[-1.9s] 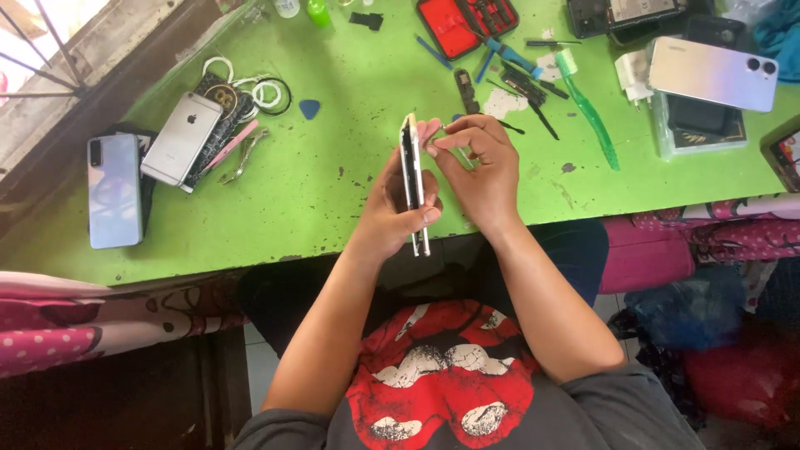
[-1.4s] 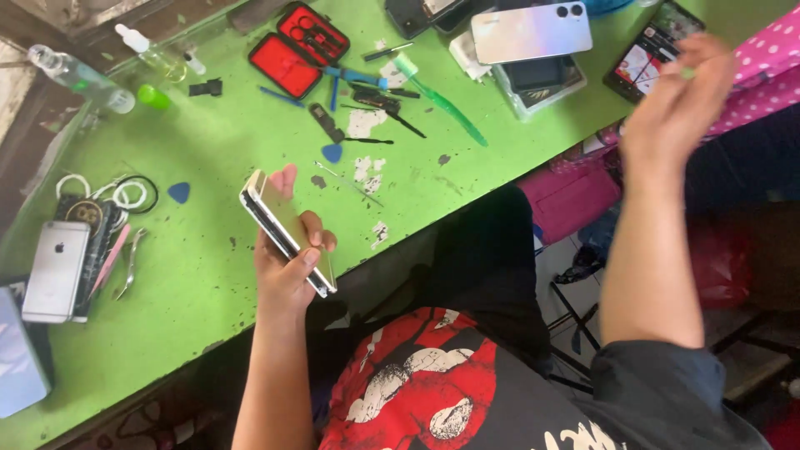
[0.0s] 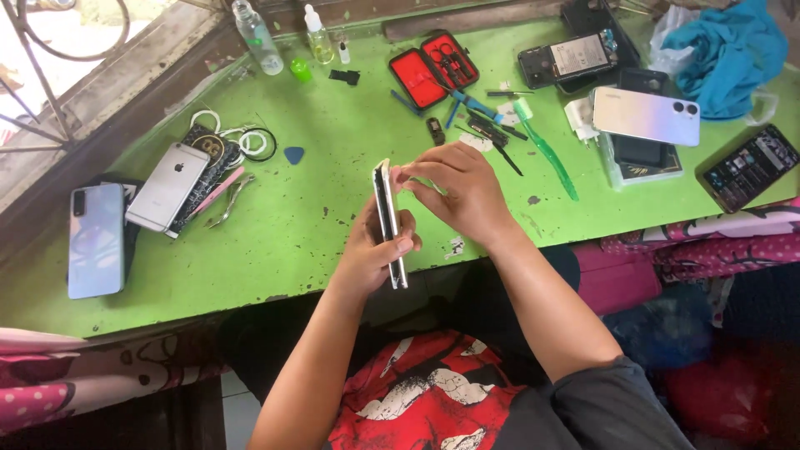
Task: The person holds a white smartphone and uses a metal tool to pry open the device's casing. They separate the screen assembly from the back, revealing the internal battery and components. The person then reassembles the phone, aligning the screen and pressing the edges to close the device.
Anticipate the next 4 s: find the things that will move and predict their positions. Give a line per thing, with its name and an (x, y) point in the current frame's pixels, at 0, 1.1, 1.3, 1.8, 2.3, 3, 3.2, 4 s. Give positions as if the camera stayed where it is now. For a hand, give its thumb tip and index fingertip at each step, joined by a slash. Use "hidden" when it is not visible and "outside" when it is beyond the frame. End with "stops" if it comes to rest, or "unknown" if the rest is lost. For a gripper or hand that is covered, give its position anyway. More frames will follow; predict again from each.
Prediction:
white smartphone: (390, 224) (415, 220) (393, 213) (342, 197) (343, 196) (365, 190) (375, 190) (358, 180)
left hand: (413, 243)/(400, 179) (439, 252)/(407, 177) (426, 241)/(379, 168) (385, 207)/(304, 159) (385, 207)/(304, 159) (371, 201)/(346, 151) (366, 210)/(368, 152) (378, 207)/(337, 138)
right hand: (409, 180)/(408, 172) (417, 176)/(409, 173) (443, 172)/(436, 169) (397, 209)/(388, 209) (394, 211)/(385, 210) (388, 212)/(388, 212) stops

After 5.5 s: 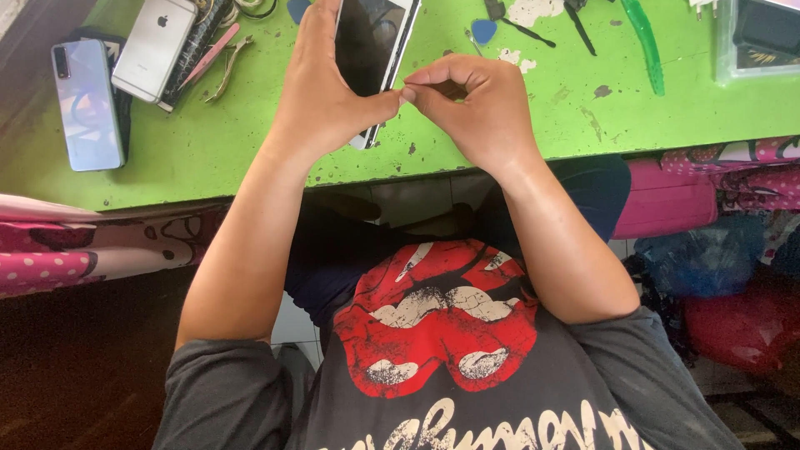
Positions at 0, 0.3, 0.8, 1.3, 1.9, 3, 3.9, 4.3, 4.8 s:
white smartphone: (369, 56) (370, 56) (375, 55) (377, 56) (381, 43) (386, 43) (394, 55) (398, 57) (402, 59)
left hand: (402, 90)/outside (404, 90)/outside (402, 95)/outside (404, 90)/outside (398, 93)/outside (377, 84)/outside (375, 90)/(370, 23) (373, 86)/(373, 30) (369, 77)/(374, 30)
right hand: (407, 87)/(404, 88) (407, 88)/(404, 88) (415, 85)/(410, 83) (417, 84)/(411, 81) (411, 83)/(429, 85) (405, 85)/(437, 78) (405, 91)/(435, 87) stops

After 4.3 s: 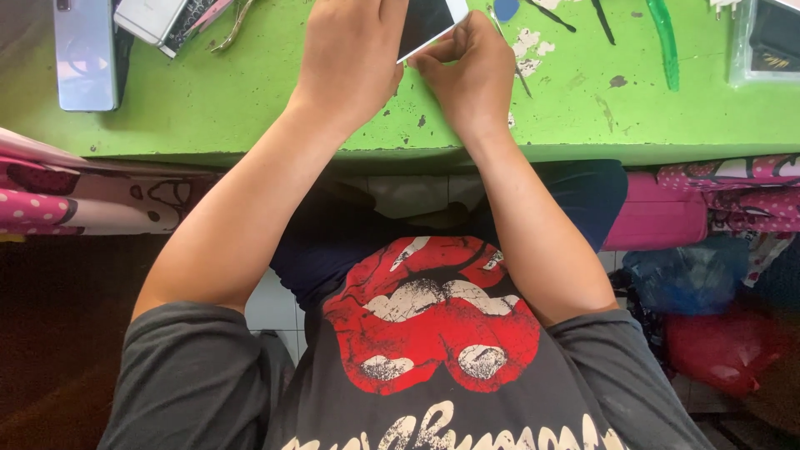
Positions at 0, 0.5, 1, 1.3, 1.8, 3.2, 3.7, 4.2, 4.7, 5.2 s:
white smartphone: (416, 25) (420, 28) (416, 26) (413, 26) (395, 19) (413, 12) (415, 16) (392, 17) (368, 25) (396, 10)
left hand: (386, 54)/outside (383, 44)/outside (383, 55)/outside (370, 50)/outside (393, 49)/outside (468, 34)/outside (458, 30)/outside (428, 28)/outside (406, 32)/outside outside
right hand: (421, 60)/(450, 59) (418, 60)/(455, 59) (419, 62)/(458, 60) (416, 59)/(456, 63) (419, 46)/(462, 57) (619, 13)/(616, 10) (699, 32)/(706, 14) (475, 71)/(473, 61) (418, 73)/(418, 63) (448, 49)/(431, 50)

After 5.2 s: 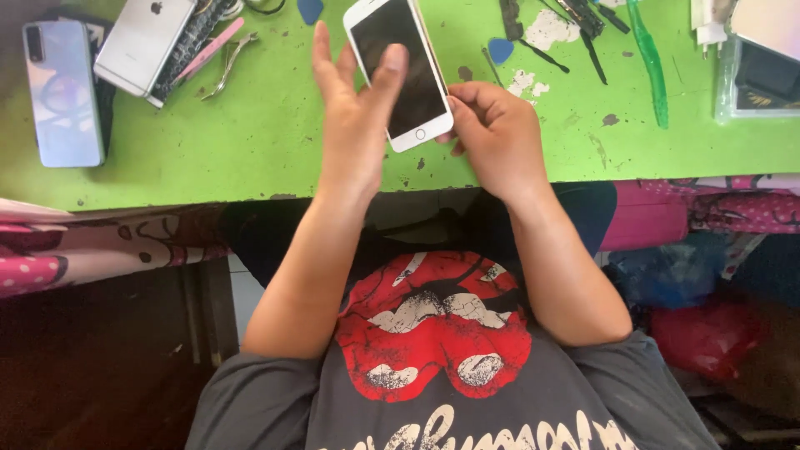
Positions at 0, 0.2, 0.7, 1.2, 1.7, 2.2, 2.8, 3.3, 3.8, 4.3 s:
white smartphone: (399, 67) (405, 87) (397, 120) (397, 116) (400, 118) (400, 112) (393, 112) (388, 109) (385, 103) (377, 102)
thin metal pry tool: (496, 75) (496, 75) hidden hidden hidden (497, 83) (465, 92) (460, 47) (453, 93) (444, 114)
left hand: (400, 55)/(315, 26) (392, 87)/(324, 28) (372, 153)/(392, 74) (375, 146)/(388, 73) (360, 123)/(373, 42) (349, 98)/(351, 43) (364, 143)/(358, 59) (361, 136)/(341, 46) (360, 130)/(336, 46) (359, 126)/(336, 52)
right hand: (451, 102)/(433, 101) (463, 104)/(439, 105) (465, 103)/(450, 115) (459, 77)/(461, 101) (445, 11)/(425, 40) (516, 106)/(522, 111) (487, 125)/(450, 97) (435, 65)/(455, 44) (430, 88)/(440, 86) (426, 101)/(431, 107)

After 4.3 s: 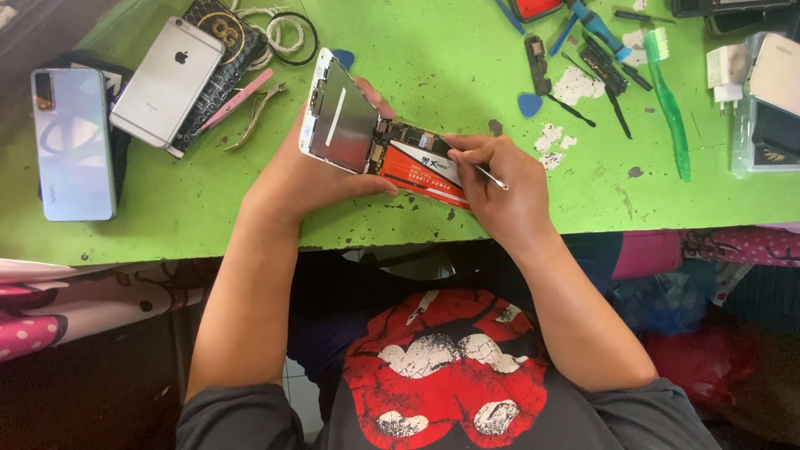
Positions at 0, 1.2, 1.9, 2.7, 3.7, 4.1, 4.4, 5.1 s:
thin metal pry tool: (480, 170) (485, 170) (503, 122) stops
small black spudger: (571, 110) (571, 110) (567, 105) (576, 105) (471, 145) (466, 153) (463, 157) (467, 143)
left hand: (400, 186)/(379, 113) (401, 190)/(380, 115) (397, 184)/(378, 105) (398, 191)/(386, 101) (409, 187)/(381, 91) (408, 188)/(383, 93) (397, 189)/(379, 119) (400, 188)/(377, 120)
right hand: (462, 157)/(466, 163) (465, 155)/(470, 164) (576, 112)/(582, 102) (590, 133)/(595, 84) (455, 141)/(461, 144) (451, 143)/(455, 149) (453, 146)/(452, 152) (456, 141)/(454, 142)

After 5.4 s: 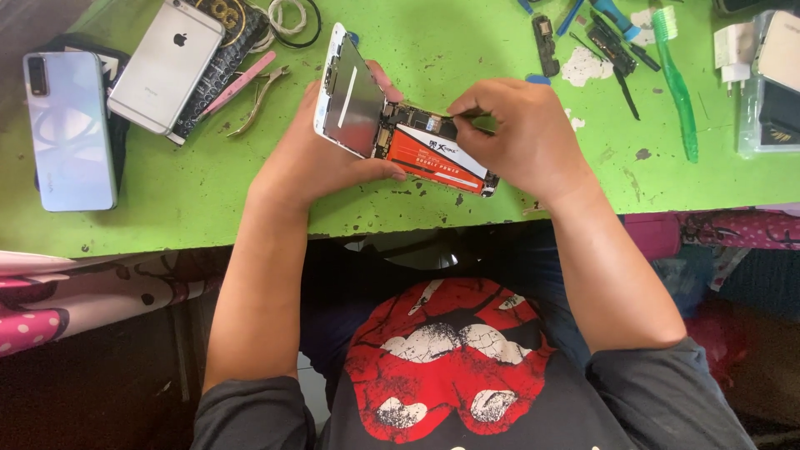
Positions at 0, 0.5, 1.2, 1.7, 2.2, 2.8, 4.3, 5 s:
small black spudger: (468, 115) (465, 105) (468, 102) (459, 109) (457, 114) hidden (474, 107) (466, 94)
small SIM card tray: hidden hidden hidden hidden hidden hidden (452, 88) (468, 51)
right hand: (462, 118)/(454, 113) (468, 113)/(460, 105) (461, 108)/(454, 80) (462, 110)/(461, 108) (463, 114)/(462, 116) (446, 126)/(457, 148) (455, 74)/(457, 93) (483, 24)/(502, 49)

